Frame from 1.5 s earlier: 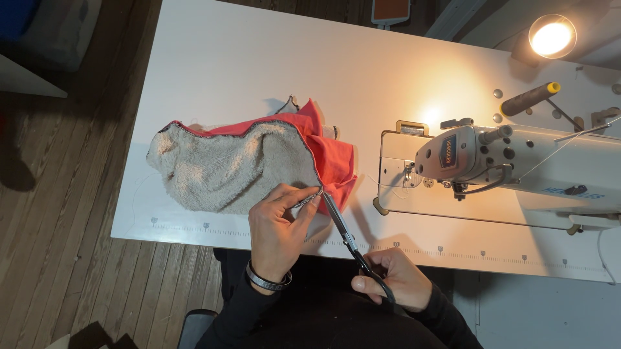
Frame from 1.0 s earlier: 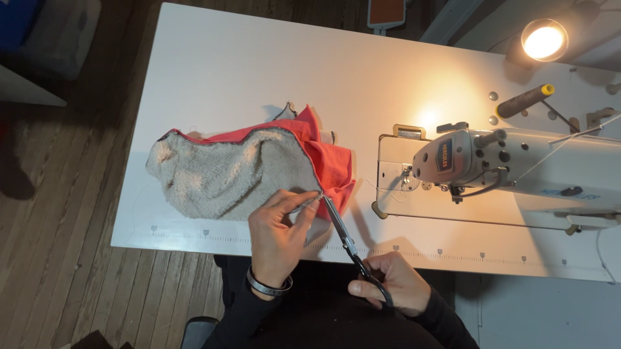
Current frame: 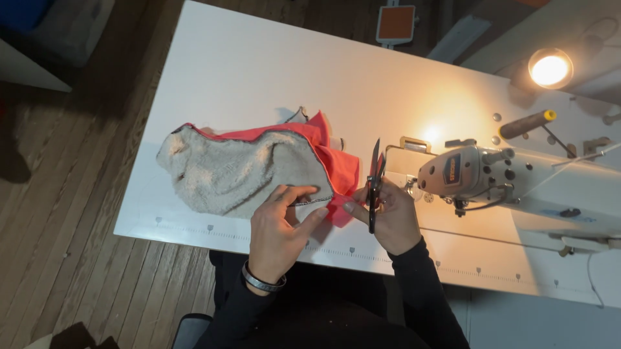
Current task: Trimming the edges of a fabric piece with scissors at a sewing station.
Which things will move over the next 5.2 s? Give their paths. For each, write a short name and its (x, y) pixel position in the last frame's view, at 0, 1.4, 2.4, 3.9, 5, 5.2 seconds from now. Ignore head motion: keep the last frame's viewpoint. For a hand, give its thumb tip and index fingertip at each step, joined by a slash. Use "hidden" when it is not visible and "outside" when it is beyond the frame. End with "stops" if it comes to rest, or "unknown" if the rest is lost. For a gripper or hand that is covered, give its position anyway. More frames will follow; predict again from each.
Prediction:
black-handled scissors: (374, 180) (352, 258) (393, 168) (347, 245) (397, 166) (369, 168)
grey fleece and red fabric piece: (260, 169) (270, 168) (267, 166) (270, 169) (277, 171) (262, 165)
left hand: (324, 208)/(314, 190) (317, 203)/(318, 197) (329, 205)/(321, 193) (321, 202)/(318, 200) (308, 196)/(305, 192) (321, 194)/(315, 187)
right hand: (348, 205)/(360, 195) (362, 297)/(369, 300) (361, 199)/(373, 195) (350, 283)/(359, 291) (360, 191)/(373, 180) (356, 202)/(373, 187)

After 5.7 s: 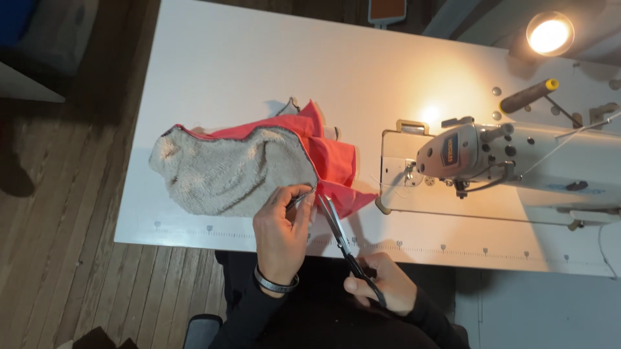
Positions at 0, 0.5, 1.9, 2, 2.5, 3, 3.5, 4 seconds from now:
black-handled scissors: (344, 247) (339, 240) (373, 144) (380, 157) (344, 231) (338, 232) stops
left hand: (311, 195)/(308, 191) (309, 196)/(306, 193) (316, 183)/(306, 171) (312, 182)/(308, 183) (307, 186)/(310, 178) stops
right hand: (346, 284)/(359, 291) (341, 268)/(348, 282) (348, 182)/(359, 169) (361, 198)/(371, 180) (351, 264)/(353, 278) (343, 264)/(346, 276) (347, 269)/(352, 279) (342, 268)/(349, 280)

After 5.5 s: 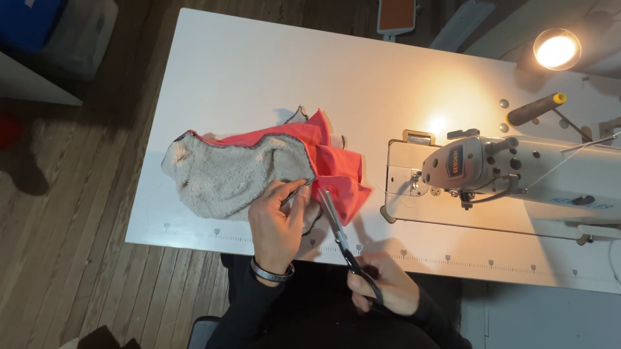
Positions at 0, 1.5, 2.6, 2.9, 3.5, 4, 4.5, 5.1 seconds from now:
black-handled scissors: (342, 241) (363, 159) (338, 227) (331, 227) (329, 224) (335, 233) (365, 226) (382, 137)
left hand: (304, 187)/(304, 182) (303, 193)/(304, 185) (302, 181)/(300, 180) (300, 182)/(299, 179) (301, 182)/(299, 180) (298, 182)/(298, 181) (297, 184)/(295, 181) (287, 182)/(283, 181)
right hand: (352, 280)/(359, 291) (330, 191)/(344, 171) (345, 257)/(352, 278) (340, 258)/(348, 278) (337, 254)/(341, 272) (347, 264)/(354, 281) (374, 263)/(373, 264) (354, 168)/(366, 163)

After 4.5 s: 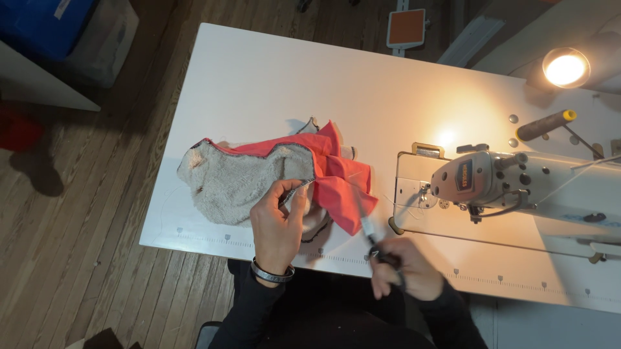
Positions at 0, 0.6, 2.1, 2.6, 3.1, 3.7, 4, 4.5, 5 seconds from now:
black-handled scissors: (370, 233) (388, 145) (333, 234) (407, 194) (369, 142) (337, 235) (333, 233) (335, 234) (385, 207)
right hand: (378, 270)/(377, 271) (360, 174)/(372, 170) (341, 264)/(347, 282) (353, 232)/(372, 195) (353, 172)/(364, 167) (344, 269)/(351, 282) (339, 263)/(343, 277) (338, 267)/(343, 277) (362, 249)/(372, 235)

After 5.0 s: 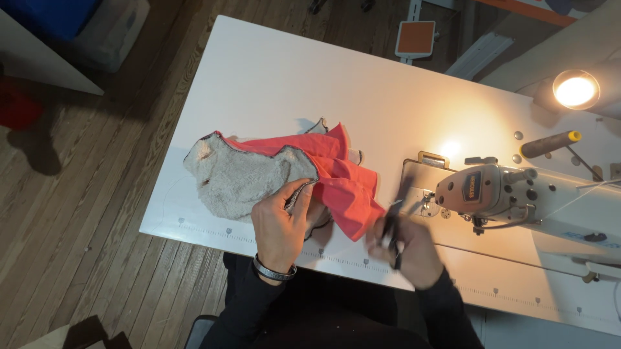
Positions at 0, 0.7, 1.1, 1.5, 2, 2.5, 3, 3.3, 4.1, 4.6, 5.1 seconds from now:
black-handled scissors: (395, 210) (369, 154) (617, 38) (359, 230) (333, 236) (334, 231) (335, 233) (334, 232) (401, 195) (363, 150) (331, 239)
left hand: (309, 186)/(307, 181) (329, 194)/(315, 184) (311, 193)/(307, 182) (308, 190)/(302, 187) (308, 187)/(304, 181) (306, 192)/(304, 180) (307, 193)/(305, 180) (305, 195)/(306, 181) (307, 187)/(301, 179) (302, 189)/(295, 186) (296, 185)/(293, 180)
right hand: (369, 250)/(379, 237) (354, 193)/(365, 184) (592, 82)/(523, 100) (373, 262)/(361, 264) (338, 271)/(340, 285) (336, 266)/(342, 278) (336, 267)/(342, 279) (338, 267)/(341, 278) (353, 228)/(369, 198) (347, 179)/(358, 172) (338, 278)/(347, 289)

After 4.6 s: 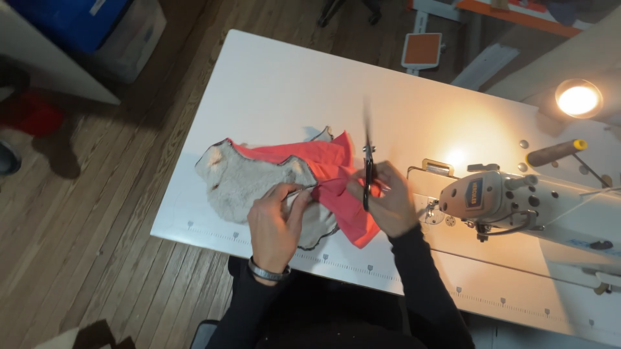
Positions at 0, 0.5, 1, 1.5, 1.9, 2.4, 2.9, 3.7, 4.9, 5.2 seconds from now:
black-handled scissors: (368, 155) (335, 243) (331, 236) (342, 239) (364, 161) (393, 173) (342, 241) (338, 235) outside (456, 141)
grey fleece and red fabric piece: (286, 185) (289, 180) (289, 183) (290, 183) (288, 182) (287, 183) (289, 181) (289, 182) (389, 75) (374, 151)
right hand: (352, 183)/(363, 177) (342, 281)/(351, 294) (335, 272)/(344, 286) (346, 277)/(357, 286) (332, 197)/(348, 177) (372, 208)/(386, 192) (353, 278)/(359, 290) (344, 274)/(355, 285) (532, 12)/(573, 3) (415, 169)/(427, 166)

